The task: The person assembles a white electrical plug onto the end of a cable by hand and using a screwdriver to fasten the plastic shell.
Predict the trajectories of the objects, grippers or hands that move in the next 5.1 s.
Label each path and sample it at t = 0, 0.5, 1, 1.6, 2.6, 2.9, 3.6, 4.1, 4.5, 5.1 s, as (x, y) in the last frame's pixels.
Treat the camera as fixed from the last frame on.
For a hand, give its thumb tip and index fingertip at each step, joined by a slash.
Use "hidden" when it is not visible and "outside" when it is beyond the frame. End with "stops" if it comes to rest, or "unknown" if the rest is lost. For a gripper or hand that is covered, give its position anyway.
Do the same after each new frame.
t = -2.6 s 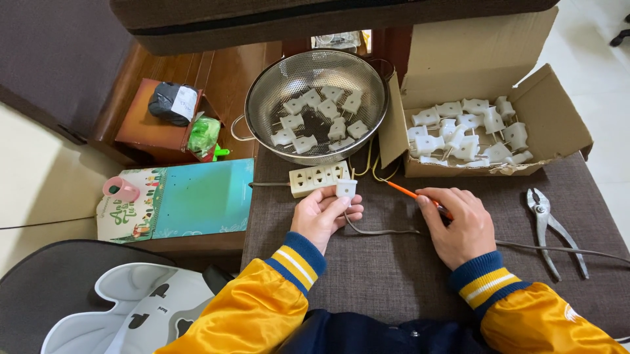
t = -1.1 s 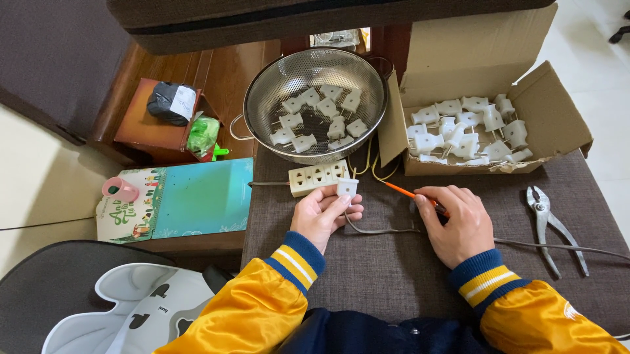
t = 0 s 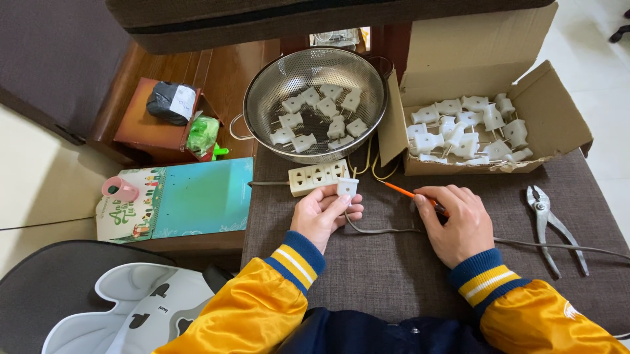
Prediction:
right hand: (418, 200)/(419, 197) (419, 200)/(419, 197) (418, 199)/(419, 196) (418, 199)/(419, 196) (419, 199)/(418, 197) (417, 199)/(418, 196) (418, 199)/(419, 197) (418, 199)/(418, 197) (418, 199)/(420, 197) (404, 207)/(401, 196)

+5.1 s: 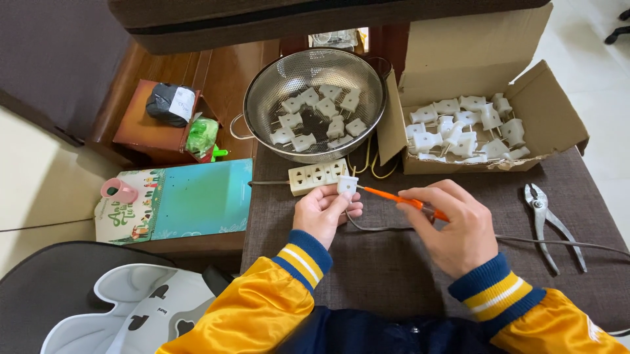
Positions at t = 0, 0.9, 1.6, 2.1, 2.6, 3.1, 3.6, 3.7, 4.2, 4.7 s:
white two-pin plug on grey cable: (346, 187) (354, 191) (355, 191) (360, 194) stops
left hand: (351, 194)/(349, 189) (360, 199)/(353, 193) (363, 201)/(355, 194) (366, 205)/(358, 196) stops
right hand: (403, 207)/(400, 196) (402, 209)/(399, 204) (413, 207)/(415, 196) (420, 205)/(425, 199) (419, 207)/(422, 206) (424, 204)/(421, 214) (427, 203)/(424, 213) (425, 207)/(431, 198) (421, 210)/(424, 206) (423, 208)/(422, 206)

